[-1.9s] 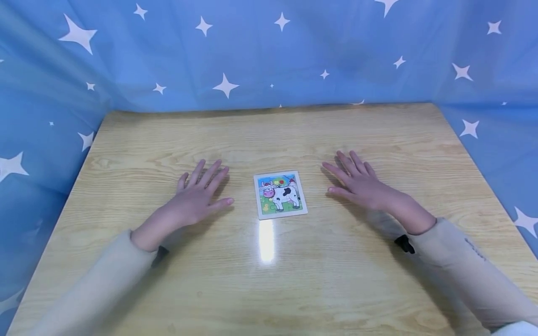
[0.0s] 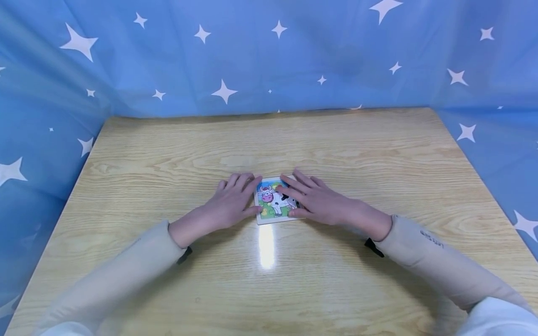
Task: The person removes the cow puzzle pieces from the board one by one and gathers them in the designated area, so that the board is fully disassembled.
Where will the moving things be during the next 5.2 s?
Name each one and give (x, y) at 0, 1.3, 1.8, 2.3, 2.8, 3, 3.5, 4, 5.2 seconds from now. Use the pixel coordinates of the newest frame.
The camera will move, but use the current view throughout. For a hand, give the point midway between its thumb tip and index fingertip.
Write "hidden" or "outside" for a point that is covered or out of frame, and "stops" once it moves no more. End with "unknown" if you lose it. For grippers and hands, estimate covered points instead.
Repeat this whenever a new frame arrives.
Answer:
blue corner puzzle piece with cow's horns: (264, 189) (264, 189) (264, 189) (264, 189) (263, 189) (264, 188) (263, 188) (263, 188) (230, 191)
left hand: (268, 193) (267, 197) (267, 197) (267, 197) (267, 196) (268, 196) (266, 185) (265, 185) (231, 188)

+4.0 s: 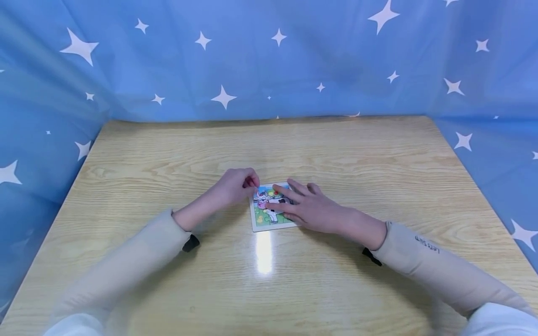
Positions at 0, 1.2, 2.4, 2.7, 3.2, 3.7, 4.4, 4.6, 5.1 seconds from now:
blue corner puzzle piece with cow's horns: (261, 193) (228, 196) (192, 202) (188, 202) stops
left hand: (263, 190) (229, 192) (195, 197) (189, 197) (186, 197) (192, 192) (231, 196) (238, 199) (255, 195)

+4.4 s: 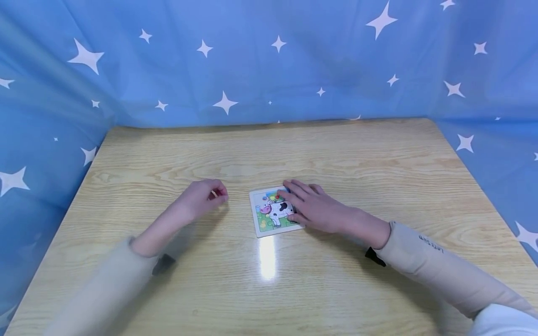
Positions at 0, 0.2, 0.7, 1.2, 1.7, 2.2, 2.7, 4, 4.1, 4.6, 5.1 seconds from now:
left hand: (233, 200) (239, 202) (256, 199) (268, 198) (272, 201) stops

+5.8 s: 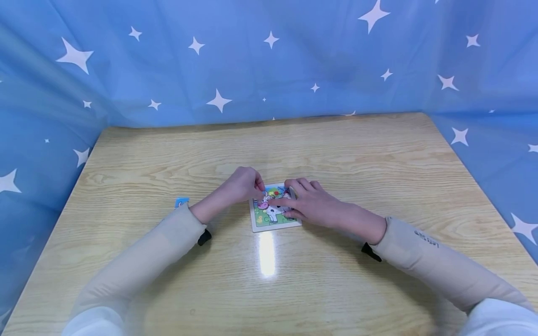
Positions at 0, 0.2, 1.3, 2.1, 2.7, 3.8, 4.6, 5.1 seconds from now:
puzzle piece with yellow sunflower: (273, 192) (273, 192) (256, 185) (239, 188) (222, 191) (199, 200) stops
left hand: (268, 197) (268, 195) (252, 189) (234, 190) (218, 194) (192, 204) (196, 197) (212, 199)

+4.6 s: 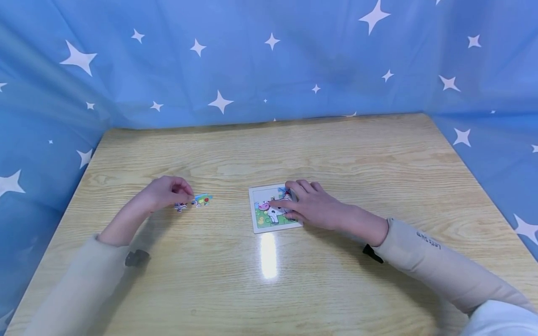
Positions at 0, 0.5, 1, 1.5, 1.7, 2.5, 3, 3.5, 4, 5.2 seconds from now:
left hand: (197, 198) (213, 200) (228, 200) (242, 201) (251, 203) (274, 204) (279, 202) (283, 201) (284, 199) (287, 194)
right hand: (283, 211) (283, 212) (284, 210) (289, 203) (289, 200) (291, 197) stops

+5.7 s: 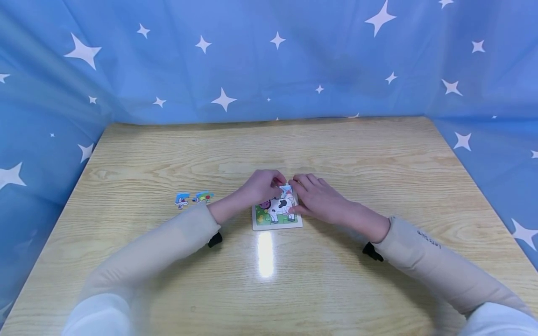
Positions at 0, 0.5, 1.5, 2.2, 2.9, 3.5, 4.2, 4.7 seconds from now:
blue corner puzzle piece with windmill: (287, 190) (285, 190) (267, 189) (250, 190) (239, 192) (227, 191) (220, 194) (219, 194)
left hand: (290, 188) (286, 187) (268, 185) (252, 185) (242, 186) (229, 186) (222, 188) (222, 188)

